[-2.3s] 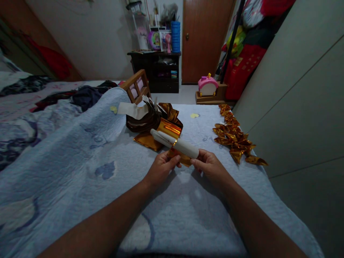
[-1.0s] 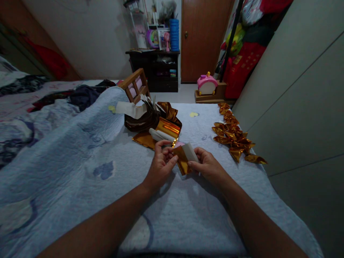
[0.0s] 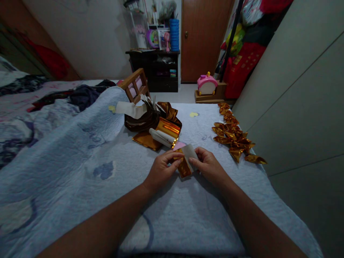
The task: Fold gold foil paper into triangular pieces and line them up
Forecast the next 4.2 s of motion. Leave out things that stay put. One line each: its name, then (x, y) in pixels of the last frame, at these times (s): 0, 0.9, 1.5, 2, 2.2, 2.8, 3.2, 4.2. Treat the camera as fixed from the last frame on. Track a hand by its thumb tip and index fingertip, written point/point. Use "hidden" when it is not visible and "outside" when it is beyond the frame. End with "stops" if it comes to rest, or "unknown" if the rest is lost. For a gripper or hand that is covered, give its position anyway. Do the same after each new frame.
right hand: (187, 159)/(190, 159) (190, 158)/(191, 160) (190, 158)/(191, 159) (190, 157)/(191, 152) (190, 157)/(191, 152) (191, 157)/(191, 150) (183, 171)/(183, 158) (197, 163)/(186, 158)

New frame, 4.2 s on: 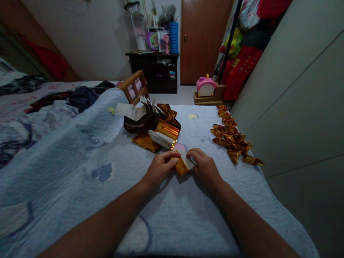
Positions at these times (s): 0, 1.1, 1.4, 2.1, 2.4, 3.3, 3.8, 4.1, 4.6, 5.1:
gold foil paper sheet with white back: (183, 164) (182, 169) (183, 170) (181, 174) (180, 172) (181, 166) stops
left hand: (180, 161)/(181, 156) (177, 169)/(182, 169) (180, 171)/(185, 175) (176, 171)/(183, 172) (176, 170)/(183, 173) (179, 173)/(180, 174) stops
right hand: (196, 165)/(184, 160) (194, 168)/(184, 171) (190, 167)/(185, 172) (178, 187)/(178, 176) (181, 182)/(180, 179) (182, 174)/(180, 174) (181, 177)/(179, 176) (183, 175)/(180, 177) (182, 173)/(181, 177) (182, 176)/(182, 178)

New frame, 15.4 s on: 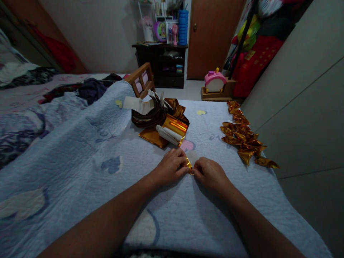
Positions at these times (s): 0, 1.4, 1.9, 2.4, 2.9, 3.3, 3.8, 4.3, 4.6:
right hand: (194, 168)/(195, 173) (194, 168)/(195, 173) (194, 168)/(195, 173) (194, 169)/(195, 172) (194, 168)/(195, 173) (191, 170)/(195, 174) (190, 168)/(193, 161) (190, 170)/(188, 156) (193, 171)/(188, 154)

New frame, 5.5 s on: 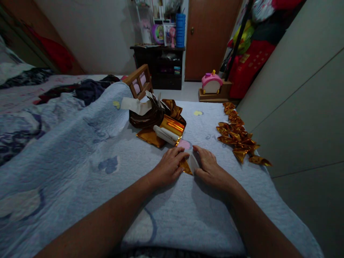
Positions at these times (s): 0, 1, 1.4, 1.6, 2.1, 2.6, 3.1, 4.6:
gold foil paper sheet with white back: (189, 164) (187, 162) (182, 154) (185, 155) (187, 156) (190, 156) (190, 155) (190, 164)
left hand: (181, 168)/(189, 157) (183, 169)/(188, 147) (186, 161)/(180, 139) (188, 163)/(182, 140) (189, 166)/(183, 141) (180, 167)/(190, 154) (188, 170)/(195, 166) (183, 166)/(190, 161)
right hand: (197, 169)/(191, 147) (202, 155)/(201, 150) (196, 160)/(196, 149) (191, 162)/(187, 156) (191, 160)/(188, 156) (197, 152)/(200, 147) (195, 156)/(195, 147) (195, 158)/(189, 149)

